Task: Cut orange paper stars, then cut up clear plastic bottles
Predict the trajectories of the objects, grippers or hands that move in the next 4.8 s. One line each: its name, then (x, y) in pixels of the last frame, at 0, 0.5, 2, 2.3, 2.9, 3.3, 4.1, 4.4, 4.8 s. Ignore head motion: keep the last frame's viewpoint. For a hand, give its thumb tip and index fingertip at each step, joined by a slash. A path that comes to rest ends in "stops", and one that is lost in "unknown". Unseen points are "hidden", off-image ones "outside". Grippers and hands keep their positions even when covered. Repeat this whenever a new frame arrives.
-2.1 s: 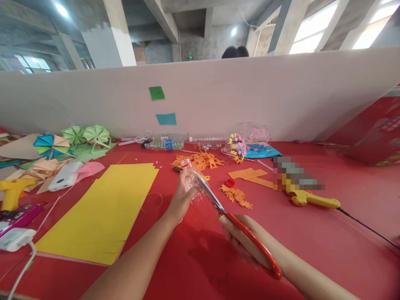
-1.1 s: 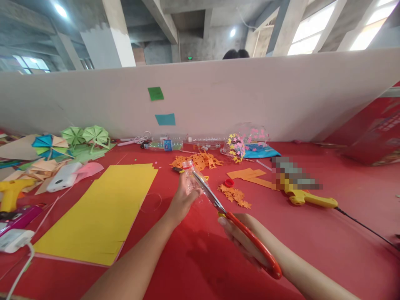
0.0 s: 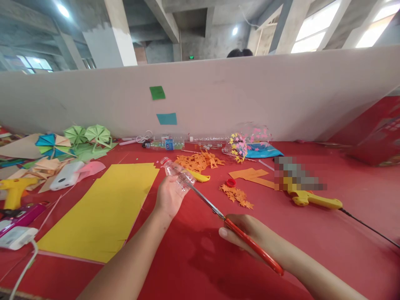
clear plastic bottle top section: (179, 175) (177, 175) (182, 177) (184, 177) (183, 176) (187, 177) (189, 178) (189, 177) (192, 179)
left hand: (178, 177)/(180, 169) (179, 172)/(179, 171) (183, 172)/(184, 171) (188, 174)/(185, 169) (187, 175)/(184, 168) (193, 178)/(188, 167) (198, 181)/(195, 175) (198, 180)/(193, 174) (204, 184)/(199, 173)
right hand: (215, 231)/(239, 239) (216, 231)/(240, 241) (213, 224)/(234, 241) (215, 222)/(231, 243) (214, 222)/(230, 244) (213, 221)/(230, 242) (214, 219)/(233, 240) (212, 220)/(234, 239) (215, 218)/(234, 238)

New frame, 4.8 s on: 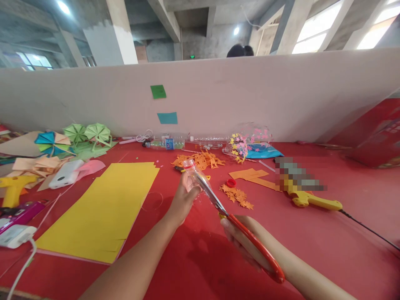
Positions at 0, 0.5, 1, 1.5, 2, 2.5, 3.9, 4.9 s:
clear plastic bottle top section: (192, 178) (191, 178) (187, 176) (191, 184) (186, 185) (185, 189) (198, 186) (196, 187)
red-handled scissors: (231, 218) (231, 218) (229, 213) (220, 210) (216, 216) (215, 221) (230, 213) (228, 215)
left hand: (205, 184)/(200, 173) (202, 182)/(198, 173) (190, 174)/(186, 169) (188, 174)/(191, 172) (183, 186)/(187, 176) (185, 185)/(186, 177) (201, 181)/(198, 178) (200, 181)/(196, 180)
right hand: (215, 218)/(234, 239) (213, 222)/(237, 237) (217, 217)/(237, 224) (213, 217)/(232, 224) (213, 226)/(229, 228) (212, 229)/(229, 229) (226, 220)/(245, 221) (228, 225)/(242, 221)

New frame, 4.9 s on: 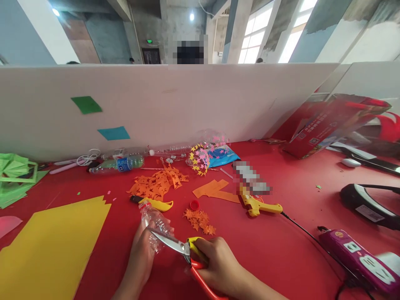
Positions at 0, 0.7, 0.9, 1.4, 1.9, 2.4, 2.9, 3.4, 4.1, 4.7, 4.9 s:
clear plastic bottle top section: (155, 225) (147, 224) (142, 222) (134, 214) (143, 213) (142, 212) (140, 212) (141, 213) (146, 216) stops
red-handled scissors: (190, 255) (200, 259) (192, 272) (176, 261) (180, 260) (183, 263) (181, 264) (184, 263) stops
left hand: (158, 219)/(157, 212) (144, 215)/(147, 214) (139, 216)/(143, 213) (130, 208)/(135, 202) (138, 209)/(141, 203) (137, 208)/(134, 199) (140, 209)/(136, 202) (143, 210)/(138, 202) (149, 214)/(144, 204) (156, 218)/(150, 207) (155, 219)/(150, 208)
right hand: (191, 268)/(204, 261) (184, 274)/(207, 277) (181, 289)/(204, 297) (161, 276)/(184, 283) (165, 274)/(187, 280) (166, 276)/(190, 283) (167, 277)/(187, 287) (166, 275)/(189, 285) (166, 272)/(189, 286) (170, 268)/(189, 286) (167, 272)/(192, 284)

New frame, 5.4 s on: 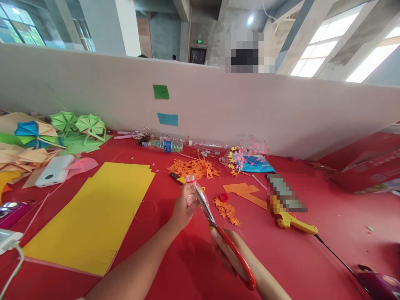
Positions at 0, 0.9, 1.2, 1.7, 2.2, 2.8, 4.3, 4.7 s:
clear plastic bottle top section: (193, 193) (185, 186) (186, 185) (180, 187) (184, 187) (183, 189) (185, 186) (188, 188)
red-handled scissors: (219, 230) (220, 226) (221, 224) (228, 229) (218, 234) stops
left hand: (202, 197)/(197, 188) (187, 186)/(183, 177) (189, 187)/(186, 179) (183, 182)/(180, 180) (187, 184)/(186, 182) (186, 183)/(185, 184) (189, 185)/(182, 178) (194, 186)/(189, 182)
right hand: (212, 227)/(219, 249) (212, 225)/(220, 247) (213, 221)/(222, 243) (221, 235)/(236, 247) (210, 234)/(218, 253) (208, 235)/(217, 253) (208, 229)/(219, 253) (211, 229)/(218, 252)

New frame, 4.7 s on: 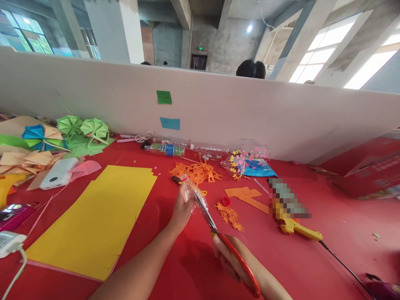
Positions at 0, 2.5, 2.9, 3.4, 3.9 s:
red-handled scissors: (220, 236) hidden (229, 235) (224, 238) (219, 240)
left hand: (196, 190)/(191, 185) (188, 189)/(188, 181) (186, 188)/(184, 184) (185, 186)/(183, 185) (190, 188)/(188, 187)

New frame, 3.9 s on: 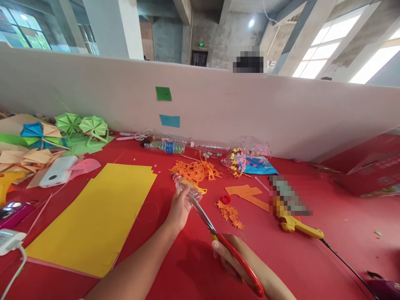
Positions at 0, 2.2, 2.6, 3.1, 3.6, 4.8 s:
clear plastic bottle top section: (186, 189) (189, 188) (191, 190) (194, 193) (194, 193) (182, 188)
red-handled scissors: (219, 238) (221, 234) (222, 233) (224, 232) hidden (230, 237)
left hand: (190, 186)/(188, 185) (195, 190)/(191, 182) (198, 193)/(194, 185) (203, 199)/(199, 190) (202, 198)/(197, 188) (184, 184)/(183, 183)
right hand: (211, 238)/(219, 260) (212, 231)/(222, 254) (210, 232)/(225, 253) (215, 228)/(223, 252) unknown

